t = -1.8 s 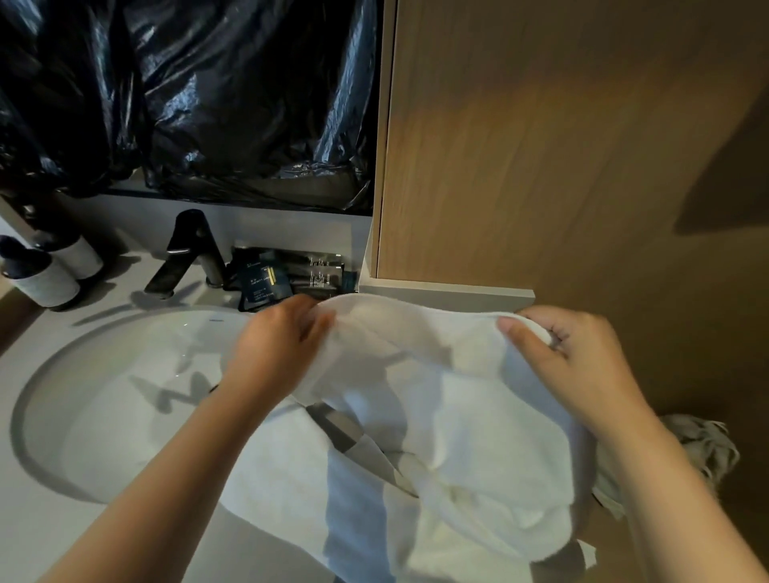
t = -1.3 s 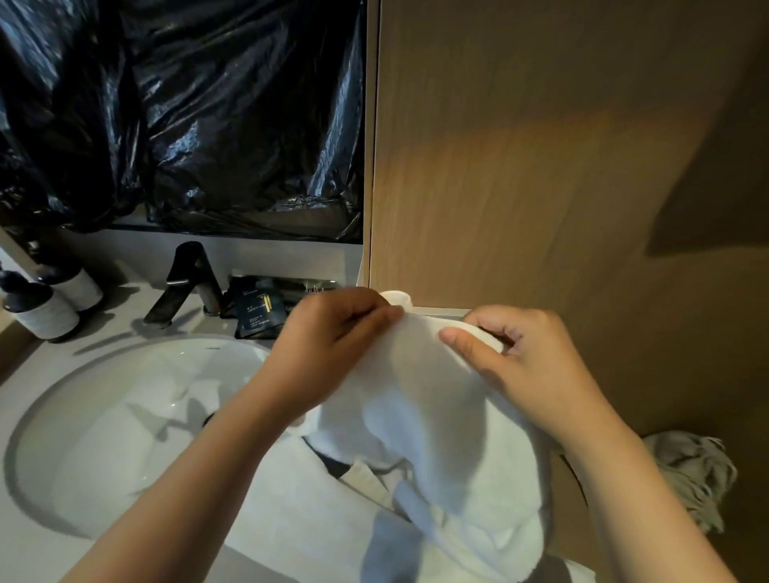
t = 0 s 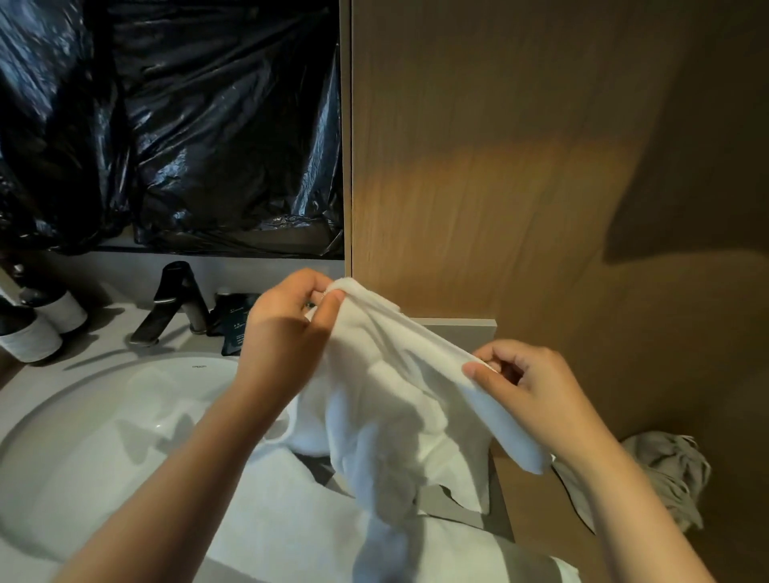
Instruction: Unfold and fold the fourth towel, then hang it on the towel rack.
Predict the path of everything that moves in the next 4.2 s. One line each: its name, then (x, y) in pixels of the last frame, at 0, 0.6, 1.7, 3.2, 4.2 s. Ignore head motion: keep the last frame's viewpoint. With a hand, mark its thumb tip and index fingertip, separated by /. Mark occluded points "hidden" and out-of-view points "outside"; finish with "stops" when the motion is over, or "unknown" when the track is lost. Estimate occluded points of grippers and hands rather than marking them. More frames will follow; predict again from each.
white hand towel: (390, 403) (367, 414) (395, 432) (420, 411) (432, 435)
left hand: (335, 290)/(337, 306) (308, 319)/(306, 331) (323, 319)/(323, 314) (378, 290)/(394, 299) (400, 357)/(425, 355)
right hand: (468, 366)/(473, 381) (445, 429)/(444, 416) (491, 376)/(481, 368) (451, 307)/(459, 313) (427, 353)/(433, 359)

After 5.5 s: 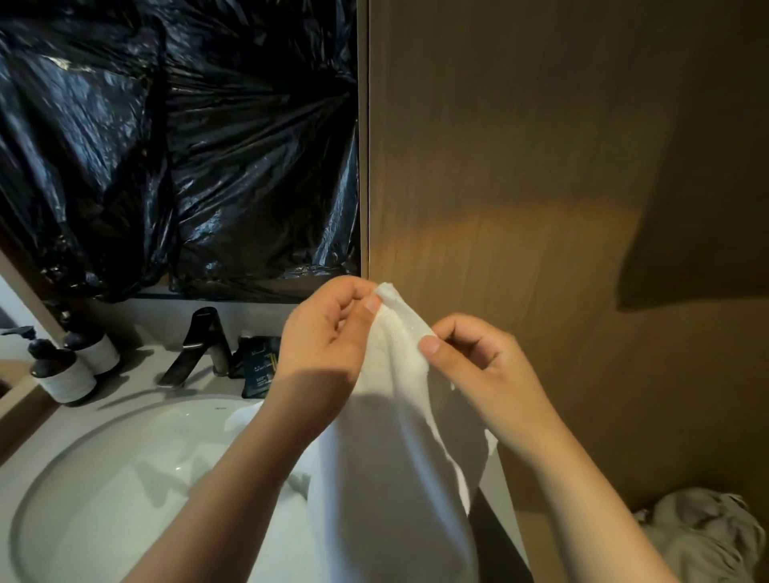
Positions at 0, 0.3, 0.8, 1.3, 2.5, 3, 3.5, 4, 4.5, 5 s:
white hand towel: (390, 451) (386, 474) (385, 481) (377, 470) (399, 481) (396, 481) (401, 476) (403, 457) (441, 424) (492, 368)
left hand: (377, 295)/(395, 303) (373, 331)/(386, 338) (383, 332)/(389, 322) (356, 308)/(359, 292) (310, 327)/(315, 323) (324, 339)/(330, 334) (313, 328)/(316, 323) (316, 309)/(321, 303) (316, 273)/(323, 266) (316, 244)/(322, 237)
right hand: (418, 339)/(423, 364) (412, 352)/(415, 373) (408, 362)/(414, 382) (434, 415)/(432, 430) (527, 455)/(522, 458) (535, 474)/(524, 478) (557, 470)/(552, 456) (558, 446)/(548, 431) (636, 330)/(626, 321) (717, 278)/(714, 263)

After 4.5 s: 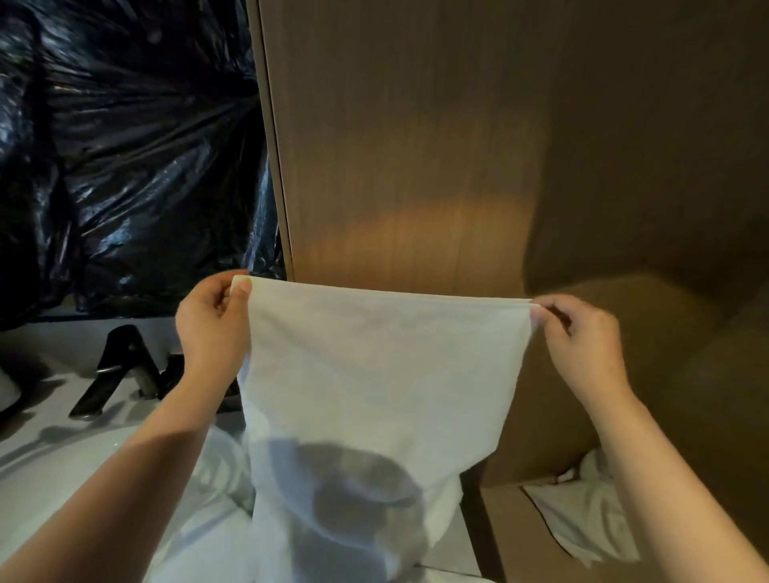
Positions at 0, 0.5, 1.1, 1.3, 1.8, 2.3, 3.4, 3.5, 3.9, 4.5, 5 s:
white hand towel: (373, 415) (412, 356) (364, 427) (358, 446) (359, 467) (369, 469) (412, 381) (408, 372) (402, 366) (376, 370) (372, 437)
left hand: (237, 279)/(245, 272) (232, 251)/(239, 242) (294, 318)/(293, 307) (324, 357)/(325, 343) (344, 391)/(344, 372) (352, 416)/(337, 415) (296, 383)/(276, 420) (278, 345)/(269, 376) (267, 328)/(218, 362) (233, 300)/(222, 297) (260, 342)/(245, 366)
right hand: (535, 309)/(527, 302) (586, 259)/(583, 247) (487, 338)/(485, 325) (422, 361)/(417, 350) (368, 392)/(367, 394) (368, 378)/(368, 391) (472, 236)/(471, 263) (494, 222)/(489, 253) (521, 218)/(513, 247) (533, 264)/(520, 288) (512, 344)/(503, 364)

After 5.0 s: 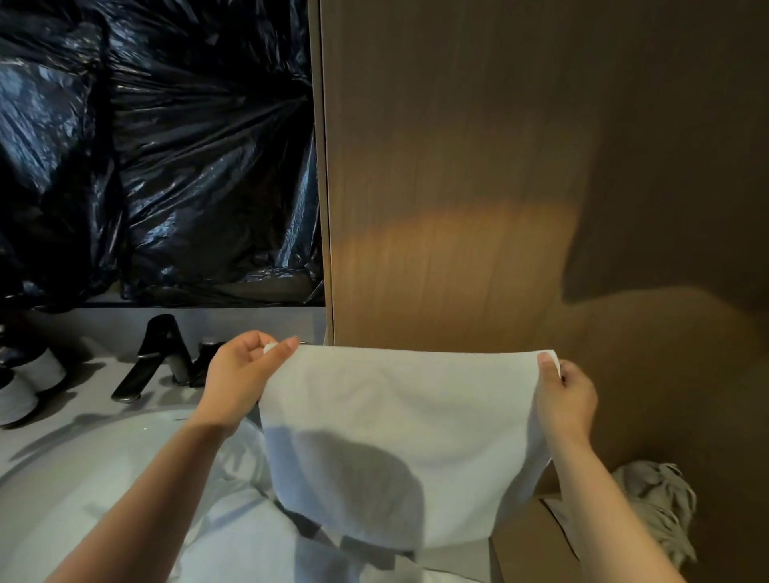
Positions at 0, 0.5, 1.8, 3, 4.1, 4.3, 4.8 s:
white hand towel: (402, 439) (404, 446) (396, 480) (443, 419) (458, 408) (465, 404) (469, 403)
left hand: (297, 338)/(281, 361) (314, 350)/(320, 349) (390, 397)/(391, 401) (371, 437)/(362, 421) (362, 485)/(355, 448) (366, 454)/(357, 409) (340, 409)/(330, 403)
right hand: (548, 354)/(537, 374) (541, 365)/(552, 365) (411, 375)/(392, 386) (498, 279)/(478, 286) (525, 274)/(504, 277) (536, 269)/(511, 276) (573, 266)/(551, 268)

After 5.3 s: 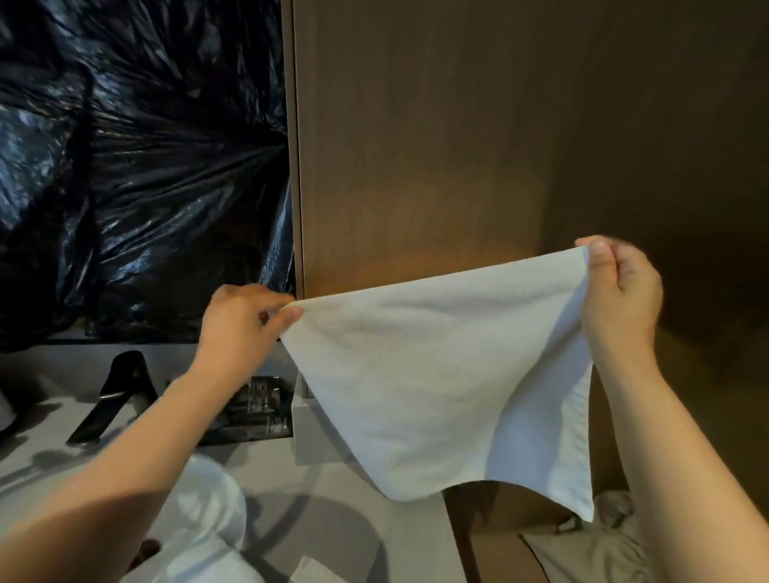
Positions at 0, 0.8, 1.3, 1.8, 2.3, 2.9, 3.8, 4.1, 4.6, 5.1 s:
white hand towel: (457, 379) (401, 391) (398, 399) (411, 384) (388, 407) (380, 446) (360, 468) stops
left hand: (295, 306)/(294, 302) (272, 255)/(264, 256) (267, 270)/(255, 274) (270, 265)/(262, 271) (297, 299)/(289, 318) (350, 329)/(356, 335) (357, 361)/(366, 349) (368, 369)/(367, 359) (373, 378)/(383, 368) (384, 385)/(386, 367)
right hand: (603, 241)/(580, 239) (587, 274)/(575, 266) (547, 303)/(550, 295) (565, 300)/(566, 291) (521, 333)/(521, 324) (462, 345)/(452, 338) (404, 377)/(403, 369) (397, 386)/(393, 372) (391, 377)/(388, 360) (392, 366)/(391, 353)

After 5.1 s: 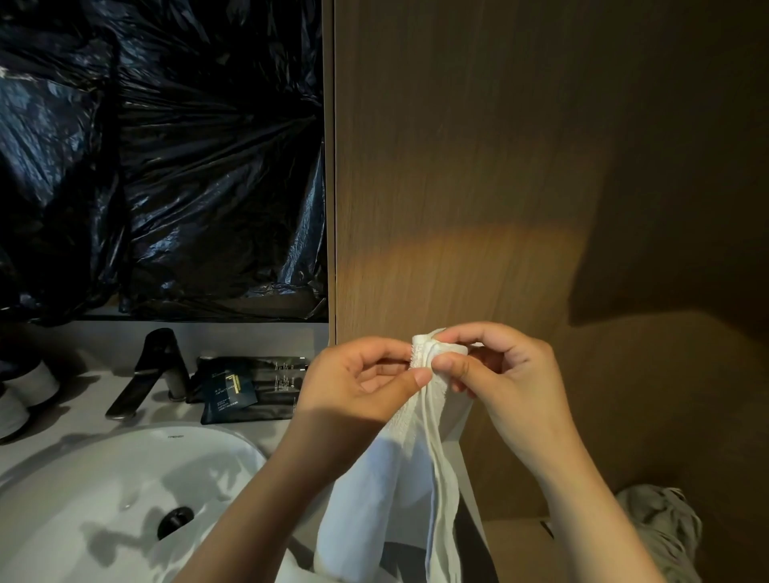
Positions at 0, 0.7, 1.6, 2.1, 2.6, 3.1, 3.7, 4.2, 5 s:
white hand towel: (396, 463) (369, 407) (396, 403) (399, 402) (400, 432) (428, 433) (460, 428) (405, 433) (376, 549)
left hand: (426, 375)/(428, 355) (350, 299)/(355, 275) (342, 295)/(340, 264) (386, 297)/(381, 272) (414, 317)/(405, 301) (407, 366)/(414, 351) (417, 413)/(421, 398) (353, 381)/(333, 420) (369, 460)/(352, 475)
right hand: (434, 355)/(433, 341) (454, 378)/(470, 379) (496, 305)/(495, 302) (517, 307)/(531, 290) (433, 311)/(431, 301) (447, 305)/(448, 303) (469, 292)/(468, 289) (521, 301)/(520, 308) (493, 453)/(496, 469)

